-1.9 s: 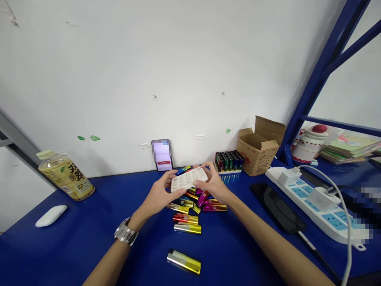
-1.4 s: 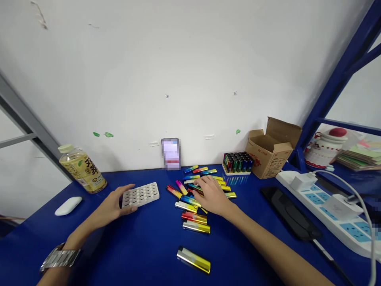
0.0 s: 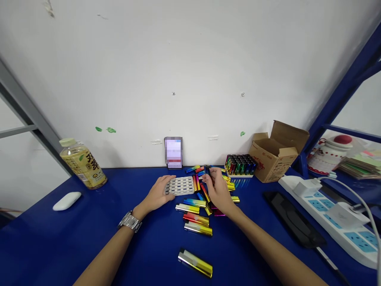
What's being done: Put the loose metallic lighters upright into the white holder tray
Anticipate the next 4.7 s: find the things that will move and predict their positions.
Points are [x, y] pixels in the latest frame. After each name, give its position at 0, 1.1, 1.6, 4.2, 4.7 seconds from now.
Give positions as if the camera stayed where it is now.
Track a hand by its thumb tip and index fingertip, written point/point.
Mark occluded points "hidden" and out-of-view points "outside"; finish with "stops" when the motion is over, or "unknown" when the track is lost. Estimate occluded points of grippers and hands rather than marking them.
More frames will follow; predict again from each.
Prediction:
blue-gold lighter: [208, 173] [190, 177] [164, 171] [162, 178] [162, 178]
blue-gold lighter: [195, 203] [195, 203] [195, 203] [181, 177] [164, 177]
left hand: [173, 195]/[177, 176] [173, 196]/[174, 175] [175, 196]/[159, 165] stops
right hand: [206, 176]/[205, 173] [192, 167]/[190, 180] [162, 173]/[162, 172] [183, 165]/[180, 179] [167, 176]/[167, 179]

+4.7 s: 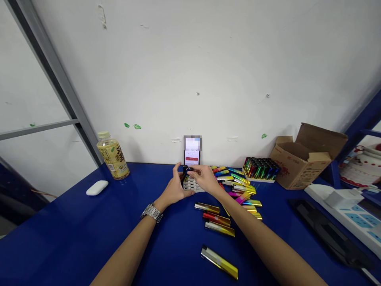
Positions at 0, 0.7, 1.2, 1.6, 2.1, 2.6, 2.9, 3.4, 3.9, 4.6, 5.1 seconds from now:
white holder tray: [193, 184] [196, 182] [196, 184] [197, 183] [196, 183] [194, 184] [193, 185] [195, 184] [197, 182] [205, 180] [205, 180]
red-gold lighter: [217, 219] [217, 219] [217, 219] [217, 219] [217, 219] [217, 219] [217, 219] [217, 219] [217, 219] [218, 219] [202, 191]
silver-gold lighter: [207, 207] [205, 207] [199, 175] [207, 172] [210, 172] [189, 176] [188, 179] [186, 176] stops
pink-gold lighter: hidden hidden hidden hidden hidden hidden [214, 181] [215, 182] [215, 183] [217, 179] [218, 169]
left hand: [194, 192]/[181, 162] [195, 191]/[182, 163] [195, 192]/[183, 163] [194, 191]/[183, 164] [195, 191]/[183, 164] [194, 191]/[183, 163] [194, 191]/[183, 163] [194, 191]/[183, 163] [190, 189]/[180, 162] [208, 215]/[206, 208] [201, 182]/[198, 182]
right hand: [188, 171]/[187, 175] [196, 214]/[207, 207] [203, 163]/[202, 169] [210, 158]/[205, 169] [210, 165]/[210, 176] [187, 172]/[189, 173] [187, 176]/[187, 180] [194, 169]/[198, 175] [211, 188]/[216, 183] [217, 184]/[217, 180] [215, 172]/[215, 170]

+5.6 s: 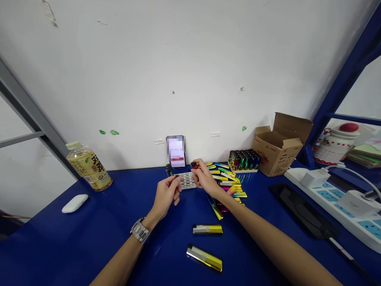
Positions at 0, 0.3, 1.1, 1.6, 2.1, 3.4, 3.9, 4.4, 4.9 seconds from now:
silver-gold lighter: [204, 257] [204, 257] [204, 257] [204, 257] [204, 257] [204, 257] [210, 238] [207, 228] [208, 222]
silver-gold lighter: [207, 229] [207, 229] [207, 229] [207, 229] [207, 229] [207, 229] [211, 230] [208, 224] [207, 218]
red-gold lighter: [177, 183] [175, 180] [172, 181] [161, 170] [167, 173] hidden [166, 210] [161, 200] [170, 179]
pink-gold lighter: [195, 166] [194, 173] [199, 172] [198, 170] [193, 170] [170, 176] [169, 175] [169, 175] hidden
left hand: [183, 175]/[182, 179] [180, 173]/[177, 186] [180, 176]/[177, 187] [163, 169]/[162, 170] [167, 174]/[166, 179] [187, 206]/[178, 212] [215, 259]/[211, 231] [212, 232]/[215, 217] [209, 226]/[210, 217]
right hand: [192, 169]/[191, 166] [192, 166]/[193, 176] [200, 163]/[200, 176] [198, 158]/[194, 172] [192, 164]/[191, 171] [173, 180]/[171, 185] [173, 195]/[163, 196] [165, 204]/[166, 200] [170, 185]/[171, 185]

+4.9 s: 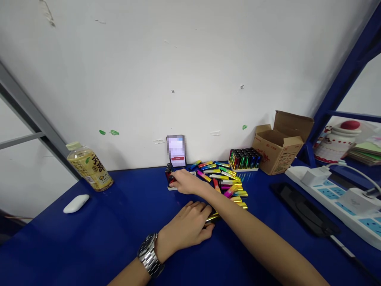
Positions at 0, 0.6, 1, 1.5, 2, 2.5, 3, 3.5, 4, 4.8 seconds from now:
silver-gold lighter: [209, 221] [205, 216] [196, 201] [191, 197] [196, 174] [210, 169] [204, 171] [205, 171] [205, 171] [204, 167]
silver-gold lighter: [208, 217] [204, 213] [191, 194] [176, 178] [173, 176] [191, 175] [192, 178] [192, 177] [192, 177] [180, 167]
left hand: [210, 226]/[211, 217] [207, 222]/[211, 208] [192, 195]/[191, 193] [182, 179]/[178, 181] [180, 175]/[178, 180] [197, 168]/[193, 183] [198, 171]/[194, 185] [197, 170]/[194, 185] [198, 170]/[195, 184] [183, 164]/[181, 165]

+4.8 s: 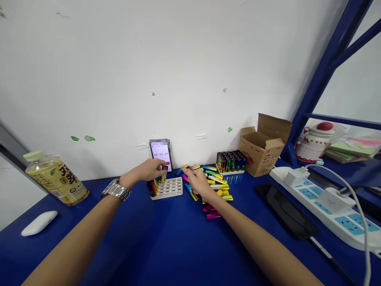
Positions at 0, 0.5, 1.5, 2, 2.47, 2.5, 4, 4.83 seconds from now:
silver-gold lighter: [189, 173] [190, 174] [163, 174] [161, 178] hidden hidden hidden hidden
dark blue-gold lighter: [181, 170] [181, 170] [181, 170] [181, 170] [183, 167] [184, 167] [167, 185] [169, 194]
teal-gold lighter: hidden hidden [185, 194] [185, 188] [184, 185] [185, 185] [189, 176] [188, 177]
left hand: [167, 171]/[165, 171] [164, 171]/[162, 166] [165, 169]/[166, 170] [160, 173]/[161, 176] [178, 167]/[176, 170] [180, 169]/[178, 171] [168, 170]/[169, 171] [179, 188]/[178, 191]
right hand: [184, 168]/[193, 180] [182, 177]/[189, 180] [187, 184]/[182, 180] [182, 187]/[183, 183] [183, 190]/[184, 181] [183, 191]/[184, 181] [189, 181]/[188, 178] [189, 181]/[186, 175]

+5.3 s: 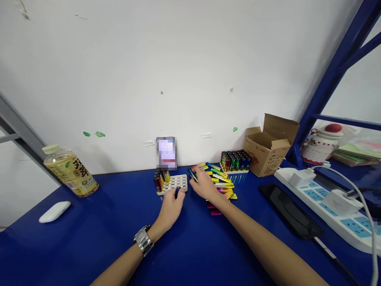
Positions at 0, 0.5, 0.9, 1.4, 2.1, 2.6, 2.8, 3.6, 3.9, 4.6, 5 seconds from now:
dark blue-gold lighter: [177, 191] [176, 185] [165, 175] [167, 177] [166, 177] [167, 178] [167, 177] hidden hidden [167, 179] [167, 179]
teal-gold lighter: [193, 175] [193, 175] [193, 175] [194, 170] [199, 173] [200, 173] [200, 172] [175, 177] [169, 175] stops
left hand: [185, 185]/[180, 197] [183, 184]/[184, 184] [169, 175]/[170, 172] [165, 173]/[167, 171] [169, 175]/[171, 168] [166, 174]/[170, 168] [163, 174]/[168, 169] [172, 174]/[169, 171] [167, 177]/[169, 178] [165, 172]/[163, 176] [164, 142]/[166, 149]
right hand: [194, 179]/[191, 173] [193, 179]/[191, 174] [193, 179]/[191, 173] [194, 174]/[194, 171] [192, 170]/[192, 174] unknown

